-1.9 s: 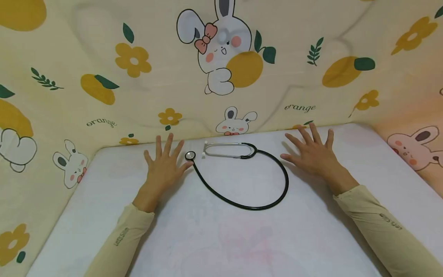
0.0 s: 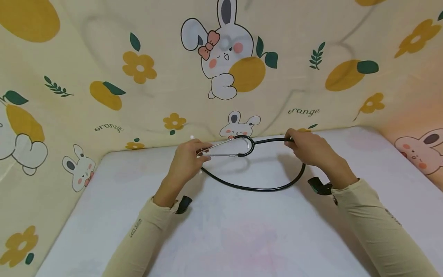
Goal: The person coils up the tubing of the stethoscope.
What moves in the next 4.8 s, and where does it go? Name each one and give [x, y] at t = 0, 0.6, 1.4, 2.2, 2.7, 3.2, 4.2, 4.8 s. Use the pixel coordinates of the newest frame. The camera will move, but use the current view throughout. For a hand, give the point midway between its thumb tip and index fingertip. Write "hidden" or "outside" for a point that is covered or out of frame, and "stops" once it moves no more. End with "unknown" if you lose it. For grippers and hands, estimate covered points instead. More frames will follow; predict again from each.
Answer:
black and silver stethoscope: [249, 152] [249, 153] [265, 175] [267, 171] [246, 151] [233, 150] [260, 171] [264, 171]
left hand: [216, 153] [216, 150] [248, 173] [252, 170] [235, 151] [226, 147] [252, 176] [256, 169]
right hand: [289, 145] [283, 132] [258, 156] [248, 155] [237, 164] [241, 166] [265, 153] [262, 148]

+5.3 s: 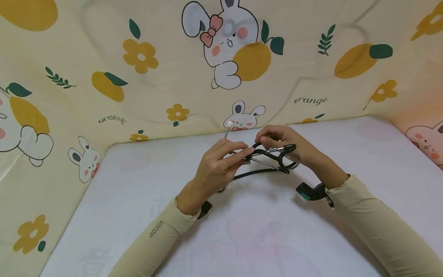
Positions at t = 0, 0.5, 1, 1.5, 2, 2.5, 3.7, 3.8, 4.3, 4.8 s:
black and silver stethoscope: [262, 156] [242, 135] [244, 132] [234, 134] [244, 140] [224, 132] [244, 146] [247, 149] [258, 162] [259, 162]
left hand: [257, 156] [233, 135] [234, 135] [229, 132] [240, 138] [221, 130] [241, 145] [245, 148] [258, 166] [259, 163]
right hand: [263, 141] [273, 137] [288, 121] [254, 179] [239, 159] [238, 166] [253, 152] [254, 151] [263, 148] [266, 144]

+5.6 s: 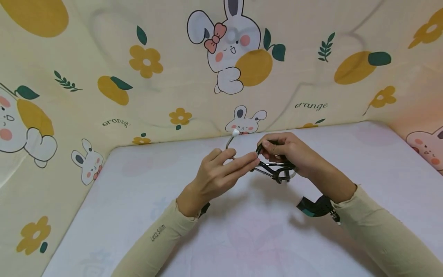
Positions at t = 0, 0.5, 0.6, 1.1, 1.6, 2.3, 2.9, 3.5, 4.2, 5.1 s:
black and silver stethoscope: [267, 166] [254, 152] [250, 149] [230, 137] [221, 135] [226, 141] [255, 162] [259, 160] [262, 165] [252, 155]
left hand: [258, 160] [250, 151] [246, 147] [228, 135] [220, 132] [227, 138] [252, 158] [254, 159] [254, 159] [251, 154]

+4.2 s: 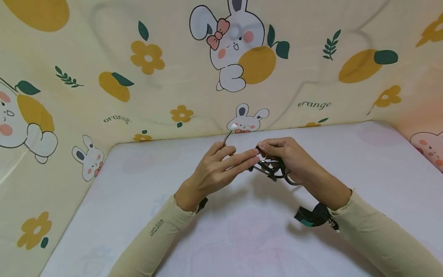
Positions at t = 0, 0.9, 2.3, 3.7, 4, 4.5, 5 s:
black and silver stethoscope: [264, 165] [254, 154] [240, 141] [233, 137] [230, 137] [231, 139] [238, 144]
left hand: [256, 158] [253, 153] [240, 139] [235, 134] [235, 133] [235, 135] [241, 142]
right hand: [262, 149] [266, 136] [254, 158] [245, 173] [244, 174] [244, 176] [252, 167]

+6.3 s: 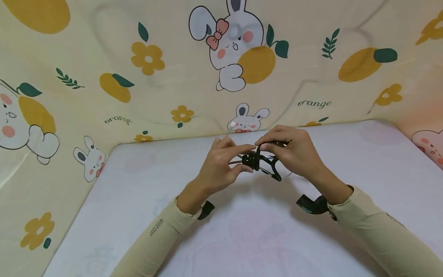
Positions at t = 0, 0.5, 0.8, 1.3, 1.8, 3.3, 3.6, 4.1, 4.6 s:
black and silver stethoscope: [255, 160] [258, 162] [258, 160] [247, 149] [226, 132] [219, 128] [223, 131] [225, 134] [228, 137]
left hand: [257, 159] [262, 156] [261, 157] [248, 147] [230, 132] [222, 126] [226, 129] [229, 131] [232, 135]
right hand: [262, 146] [260, 145] [260, 145] [265, 132] [255, 150] [247, 159] [245, 167] [247, 168] [252, 160]

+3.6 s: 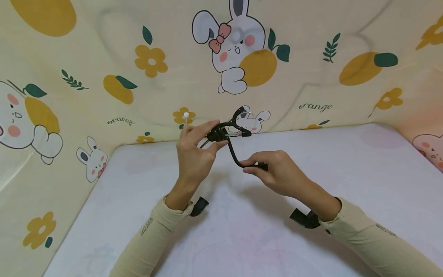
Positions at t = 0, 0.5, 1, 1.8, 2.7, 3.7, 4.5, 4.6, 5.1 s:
black and silver stethoscope: [224, 132] [226, 136] [229, 139] [253, 162] [242, 143] [229, 135] [237, 141] [237, 141] [248, 146]
left hand: [228, 130] [230, 133] [234, 137] [257, 159] [245, 143] [233, 133] [241, 138] [241, 139] [249, 144]
right hand: [246, 169] [249, 169] [253, 162] [262, 149] [269, 132] [255, 150] [259, 149] [261, 146] [265, 149]

